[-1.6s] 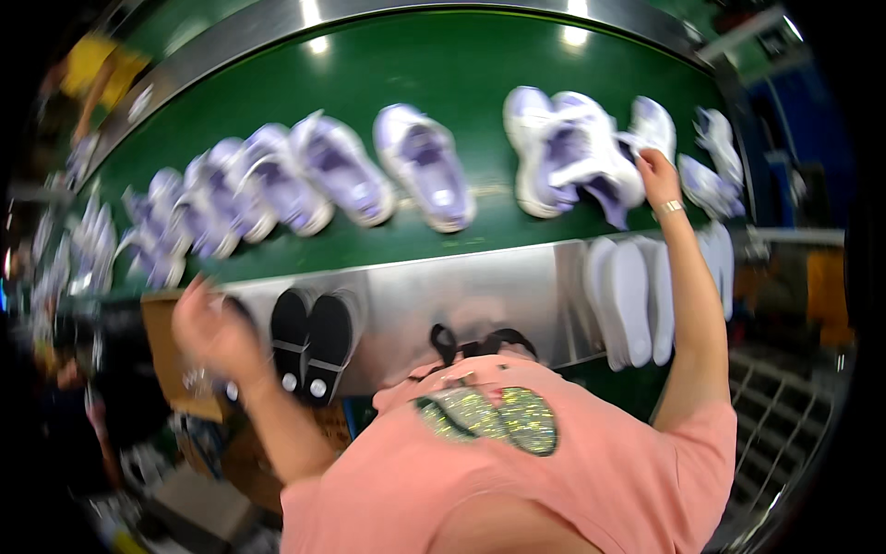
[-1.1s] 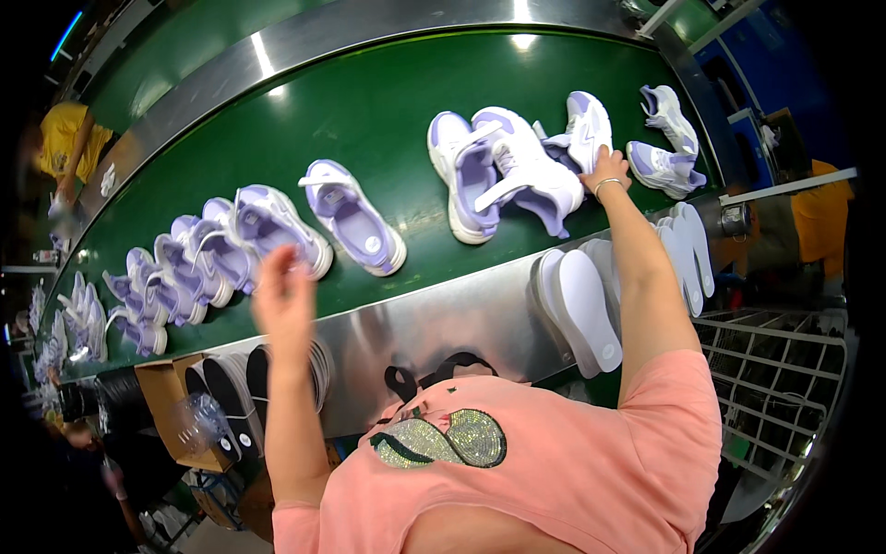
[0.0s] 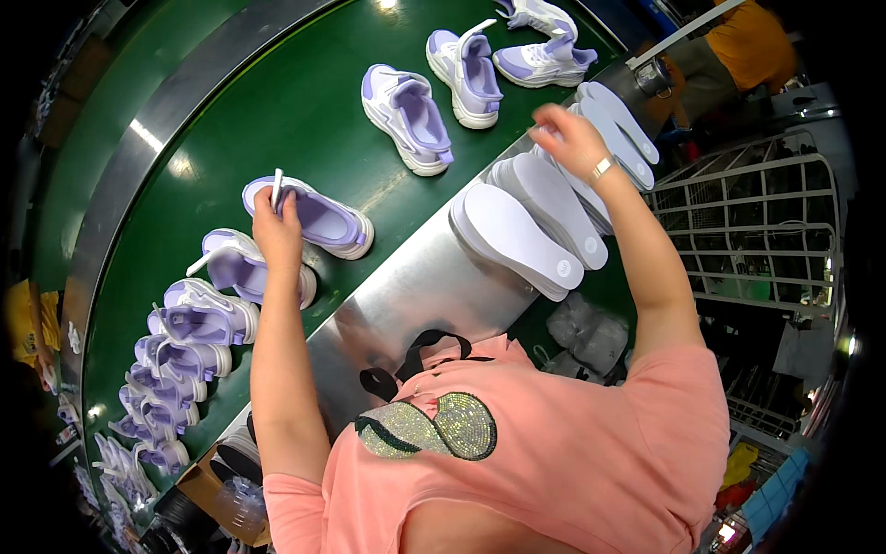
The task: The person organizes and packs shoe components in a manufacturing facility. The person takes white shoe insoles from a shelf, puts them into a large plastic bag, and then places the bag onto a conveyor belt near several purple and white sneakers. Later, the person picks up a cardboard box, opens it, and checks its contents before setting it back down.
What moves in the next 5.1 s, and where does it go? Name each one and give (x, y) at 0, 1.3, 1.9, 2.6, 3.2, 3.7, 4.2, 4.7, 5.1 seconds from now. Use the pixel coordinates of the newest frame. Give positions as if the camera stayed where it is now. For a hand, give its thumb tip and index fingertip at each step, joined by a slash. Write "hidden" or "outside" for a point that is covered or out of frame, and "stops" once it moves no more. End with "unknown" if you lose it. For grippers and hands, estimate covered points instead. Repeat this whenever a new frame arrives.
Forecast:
purple and white sneaker: (312, 217) (322, 220) (324, 219) (325, 217) (229, 220) (247, 229) stops
purple and white sneaker: (406, 118) (406, 118) (406, 118) (406, 118) (406, 119) (422, 91) (393, 283) (404, 311) (403, 305)
purple and white sneaker: (464, 76) (464, 76) (464, 76) (464, 76) (464, 76) (454, 61) (425, 216) (450, 258) (450, 258)
white insole: (574, 180) (340, 219) hidden hidden hidden hidden hidden hidden hidden
white insole: hidden hidden hidden hidden hidden hidden (540, 219) (551, 209) (557, 199)
left hand: (289, 194)/(276, 188) (293, 196)/(287, 200) (293, 198)/(292, 206) (292, 199)/(289, 208) (244, 234)/(215, 223) (270, 486)/(259, 494) (332, 371)/(325, 364) (399, 296)/(380, 281) (378, 278)/(372, 271)
right hand: (532, 135)/(540, 120) (379, 226)/(377, 216) (352, 231)/(348, 222) (378, 238)/(378, 237) (442, 158)/(440, 136) (454, 117)/(463, 100) (439, 284)/(442, 253) (541, 234)/(549, 211) (564, 224)/(571, 213)

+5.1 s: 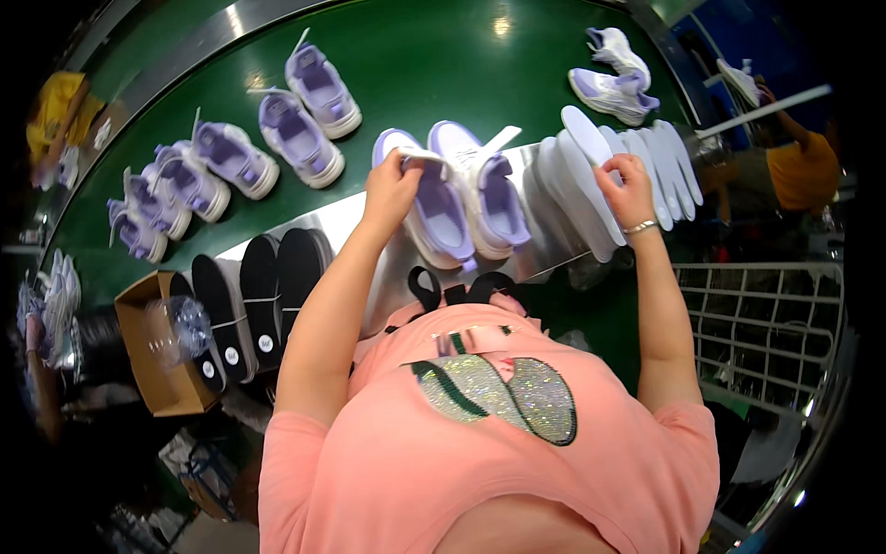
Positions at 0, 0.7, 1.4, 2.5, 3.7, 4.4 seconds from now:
purple and white sneaker: (480, 187) (480, 187) (480, 187) (480, 187) (501, 191) (495, 189)
white insole: (592, 150) (442, 208) hidden hidden hidden hidden
white insole: hidden hidden (628, 174) (628, 174) (532, 204) hidden
left hand: (416, 162)/(412, 160) (404, 159)/(391, 159) (418, 184)/(403, 160) (440, 167)/(418, 128) (502, 156)/(494, 157) (505, 157)/(495, 159)
right hand: (593, 178)/(601, 172) (468, 230)/(471, 218) (448, 228)/(445, 221) (590, 158)/(592, 145) (555, 245)/(558, 228) (521, 220)/(516, 213)

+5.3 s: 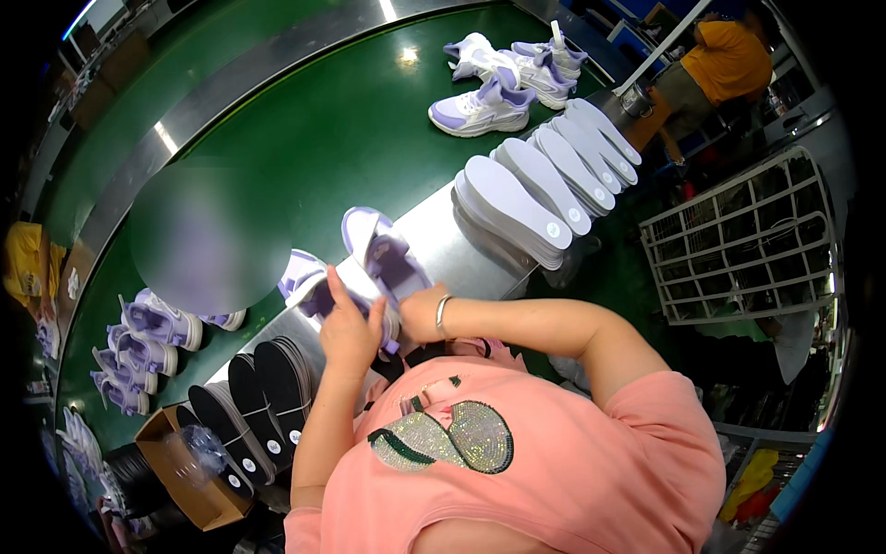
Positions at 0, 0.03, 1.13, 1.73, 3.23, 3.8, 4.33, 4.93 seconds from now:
purple and white sneaker: (325, 295) (324, 295) (244, 193) stops
purple and white sneaker: (388, 263) (379, 266) (289, 183) stops
purple and white sneaker: (480, 108) (480, 108) (480, 108) (480, 108) (395, 251) (402, 255) (392, 250) (394, 249)
purple and white sneaker: (482, 60) (482, 60) (483, 58) (452, 75) (430, 229) stops
white insole: (516, 201) (516, 201) (516, 201) (516, 201) (514, 180) (481, 198) (421, 260) hidden
left hand: (378, 299)/(331, 267) (381, 301)/(330, 268) (365, 277)/(348, 261) (368, 269)/(352, 255) (394, 244)/(378, 225) (383, 224)/(381, 230) (389, 238)/(373, 233) (394, 253)/(381, 237)
right hand: (412, 328)/(415, 319) (404, 333)/(408, 323) (511, 82)/(526, 67) (469, 61)/(456, 52) (511, 199)/(516, 187) (507, 230)/(512, 224) (437, 282)/(441, 267) (429, 274)/(424, 271)

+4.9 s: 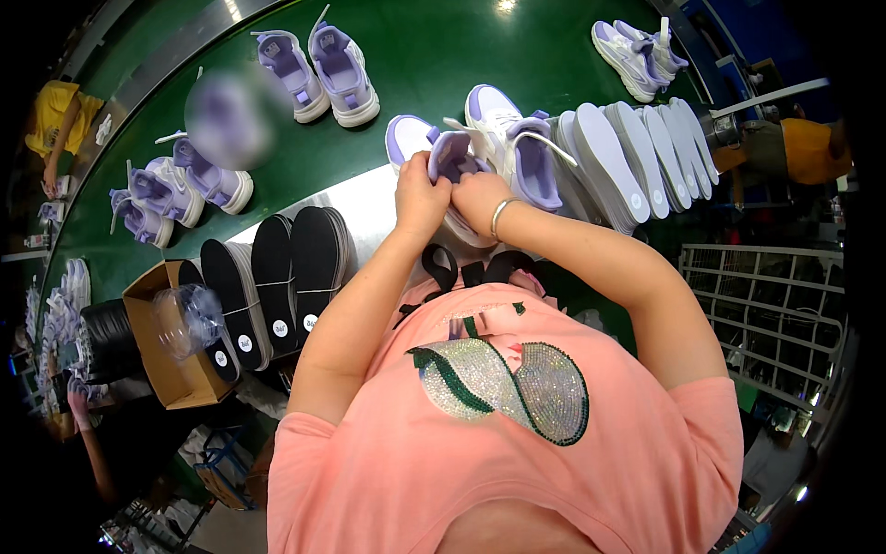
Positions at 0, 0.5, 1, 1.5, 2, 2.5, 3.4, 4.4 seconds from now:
purple and white sneaker: (514, 147) (514, 147) (514, 147) (514, 147) (514, 147) (550, 150) (532, 162) (517, 166)
left hand: (441, 177)/(431, 156) (450, 172)/(440, 154) (449, 174)/(439, 152) (448, 177)/(440, 156) (523, 169)/(528, 123) (532, 121)/(521, 104) (553, 144)/(540, 128) (527, 138)/(519, 125)
right hand: (471, 212)/(466, 207) (475, 207)/(470, 198) (488, 232)/(486, 221) (499, 248)/(493, 241) (642, 143)/(649, 134) (662, 147)/(657, 161) (564, 187)/(568, 186) (517, 180)/(521, 181)

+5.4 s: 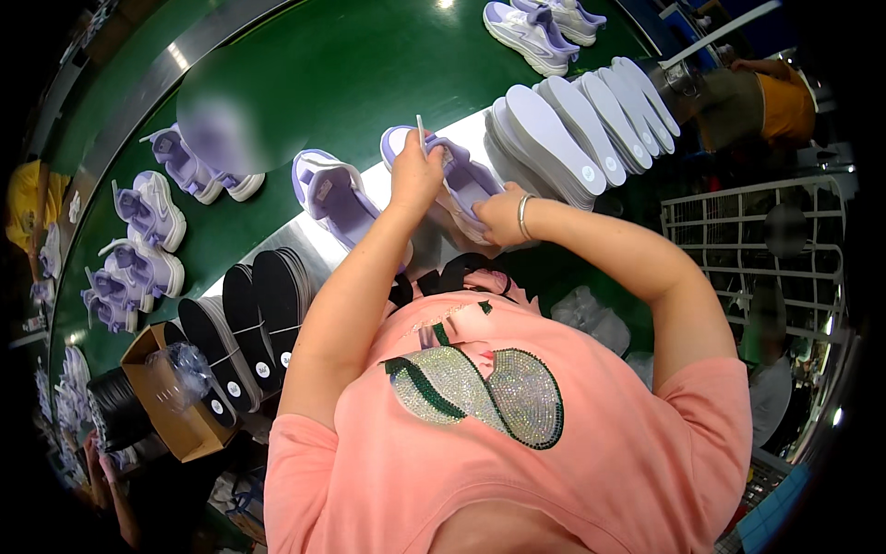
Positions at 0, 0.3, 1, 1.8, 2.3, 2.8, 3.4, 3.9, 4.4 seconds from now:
purple and white sneaker: (342, 205) (342, 205) (327, 167) (251, 123) stops
purple and white sneaker: (443, 187) (447, 181) (389, 167) (290, 119) stops
purple and white sneaker: (527, 37) (527, 37) (527, 37) (522, 25) (515, 13) (393, 101) (416, 207) stops
purple and white sneaker: (565, 17) (565, 17) (565, 17) (565, 17) (554, 15) (461, 64) (479, 173) stops
left hand: (439, 145)/(427, 134) (442, 161)/(425, 147) (366, 192)/(344, 185) (369, 207)/(352, 187) (372, 201)/(354, 191) (364, 197)/(333, 173) (374, 303)/(379, 301) (474, 429)/(483, 428) (579, 437)/(582, 431)
right hand: (493, 232)/(490, 219) (494, 234)/(490, 218) (404, 231)/(396, 207) (561, 56)/(558, 43) (538, 37)/(544, 31) (461, 161)/(473, 142) (534, 264)/(533, 263) (541, 250)/(540, 249) (553, 274)/(546, 273)

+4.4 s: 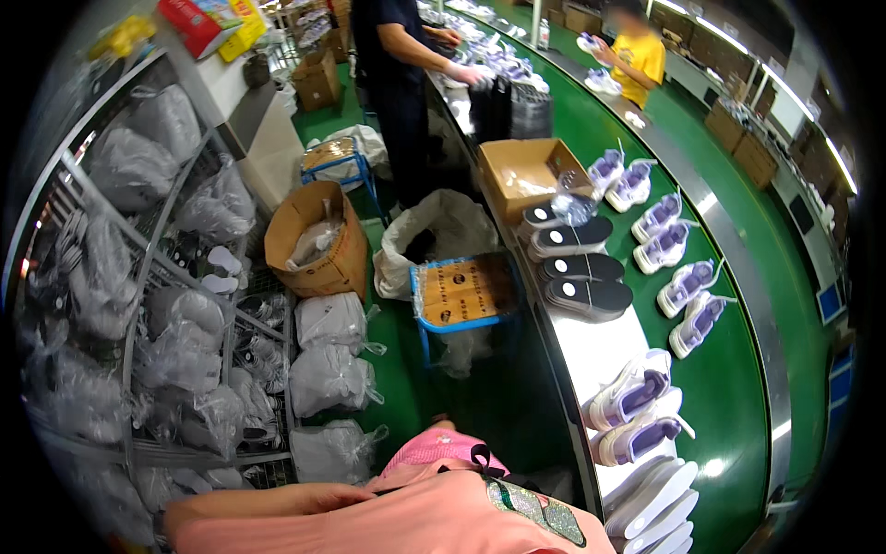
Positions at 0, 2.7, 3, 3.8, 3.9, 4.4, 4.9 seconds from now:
brown cardboard box with lid: hidden hidden (32, 192) (464, 290) (464, 294) (404, 304) (401, 304)

